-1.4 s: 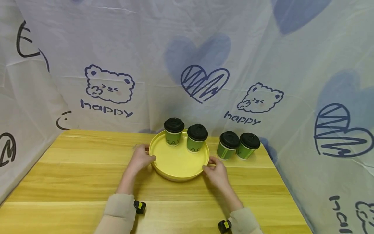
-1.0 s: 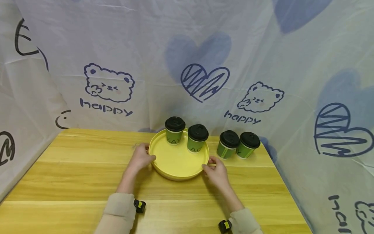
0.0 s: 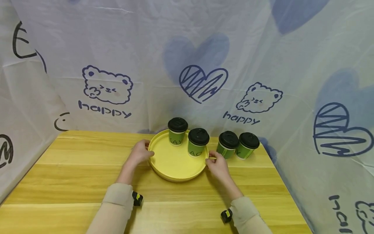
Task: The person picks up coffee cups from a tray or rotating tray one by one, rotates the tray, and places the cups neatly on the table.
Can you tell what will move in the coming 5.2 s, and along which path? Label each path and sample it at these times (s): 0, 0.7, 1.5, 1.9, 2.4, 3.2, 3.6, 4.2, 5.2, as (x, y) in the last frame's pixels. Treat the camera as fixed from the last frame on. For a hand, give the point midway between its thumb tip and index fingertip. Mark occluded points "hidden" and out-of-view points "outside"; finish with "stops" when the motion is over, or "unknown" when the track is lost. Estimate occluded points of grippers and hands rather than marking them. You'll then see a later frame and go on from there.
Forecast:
green coffee cup with black lid: (198, 142) (198, 142) (198, 142) (198, 142) (198, 142) (204, 150) (204, 150) (206, 150) (218, 151)
right hand: (205, 153) (204, 159) (209, 155) (210, 150) (205, 146) (198, 145) (198, 145) (199, 144) (209, 146)

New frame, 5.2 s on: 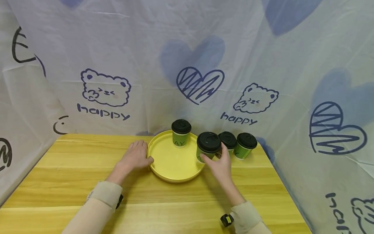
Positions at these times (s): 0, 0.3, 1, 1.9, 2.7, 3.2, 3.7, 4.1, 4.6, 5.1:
green coffee cup with black lid: (208, 147) (212, 149) (221, 152) (238, 160) (252, 163) (256, 164) stops
right hand: (207, 146) (211, 148) (219, 151) (235, 158) (249, 161) (252, 162) (253, 162) (256, 160) (253, 150) (235, 142)

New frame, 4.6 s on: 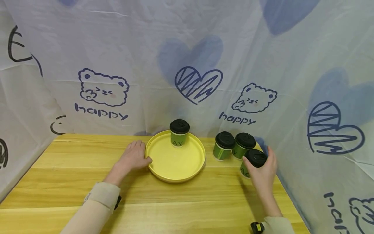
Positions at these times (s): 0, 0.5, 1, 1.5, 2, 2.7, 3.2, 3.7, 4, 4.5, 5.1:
right hand: (251, 149) (234, 142) (212, 141) (203, 146) (202, 151) (203, 153) (202, 157) (204, 156) (205, 152) (203, 152) (203, 155)

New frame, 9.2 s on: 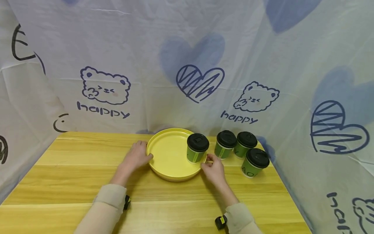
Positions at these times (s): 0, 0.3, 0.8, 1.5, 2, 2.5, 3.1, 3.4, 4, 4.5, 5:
green coffee cup with black lid: (197, 148) (197, 148) (197, 148) (194, 147) (193, 147) (192, 147) (193, 145) (196, 145) (207, 148) (214, 151) (220, 156)
right hand: (203, 157) (202, 158) (206, 149) (199, 145) (196, 146) (196, 146) (197, 144) (200, 143) (209, 144) (216, 148) (222, 152)

